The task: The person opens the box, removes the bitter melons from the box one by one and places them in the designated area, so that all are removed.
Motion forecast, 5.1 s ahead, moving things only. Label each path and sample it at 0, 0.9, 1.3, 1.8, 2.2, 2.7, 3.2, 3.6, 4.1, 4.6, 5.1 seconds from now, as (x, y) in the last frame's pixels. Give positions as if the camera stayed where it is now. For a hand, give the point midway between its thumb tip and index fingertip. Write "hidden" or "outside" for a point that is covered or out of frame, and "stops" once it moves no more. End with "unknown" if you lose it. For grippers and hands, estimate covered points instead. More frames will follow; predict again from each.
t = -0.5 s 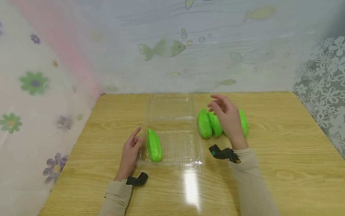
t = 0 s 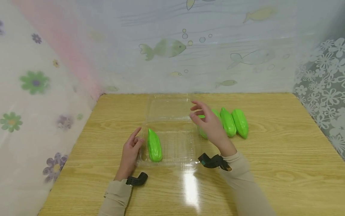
green bitter melon: (155, 146) (155, 146) (155, 146) (154, 144) (152, 145) (153, 142) (155, 143) (155, 140) (158, 136) (166, 130) (178, 122)
right hand: (189, 107) (157, 134) (153, 138) (151, 143) (149, 148) (150, 150) (155, 150) (157, 146) (160, 141) (168, 133) (180, 124)

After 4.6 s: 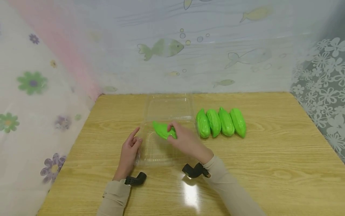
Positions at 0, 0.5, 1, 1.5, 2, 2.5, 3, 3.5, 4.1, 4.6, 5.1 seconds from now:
green bitter melon: (165, 131) (177, 123) (191, 116) (206, 109) (223, 105) (236, 106) (246, 109) (252, 114) (252, 119) (251, 121) (252, 122)
right hand: (167, 134) (179, 124) (192, 114) (206, 107) (222, 102) (237, 102) (247, 104) (254, 108) (253, 113) stops

